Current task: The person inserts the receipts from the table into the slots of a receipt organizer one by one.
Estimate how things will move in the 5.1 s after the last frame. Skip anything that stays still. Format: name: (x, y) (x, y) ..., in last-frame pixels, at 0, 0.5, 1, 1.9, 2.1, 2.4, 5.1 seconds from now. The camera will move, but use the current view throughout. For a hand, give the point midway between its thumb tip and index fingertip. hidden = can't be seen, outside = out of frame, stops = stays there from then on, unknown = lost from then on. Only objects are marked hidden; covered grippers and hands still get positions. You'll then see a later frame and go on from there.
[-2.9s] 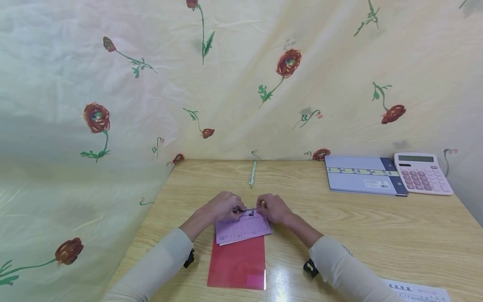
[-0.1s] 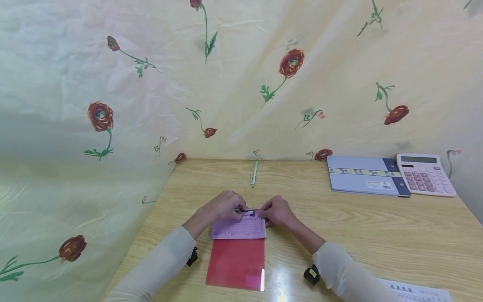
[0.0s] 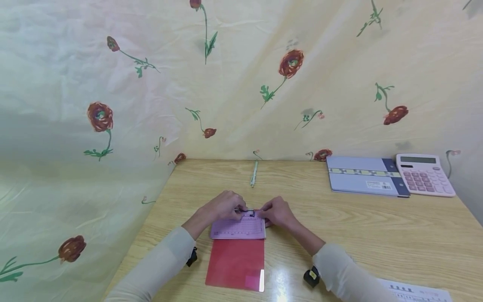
right hand: (267, 215) (268, 215) (274, 215) (306, 210) (319, 214) (354, 221) unknown

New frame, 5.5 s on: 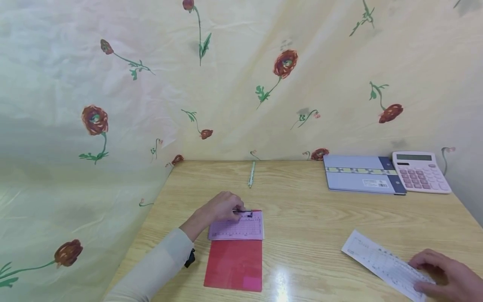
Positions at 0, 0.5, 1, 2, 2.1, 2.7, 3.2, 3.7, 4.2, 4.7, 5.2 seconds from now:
white paper receipt: (388, 266) (385, 264) (378, 246) (344, 223) (336, 223) (286, 236) (259, 250) (243, 241) (235, 235) (232, 232) (233, 231)
right hand: (415, 276) (414, 268) (412, 255) (378, 226) (370, 224) (318, 229) (291, 233) (271, 226) (263, 219) stops

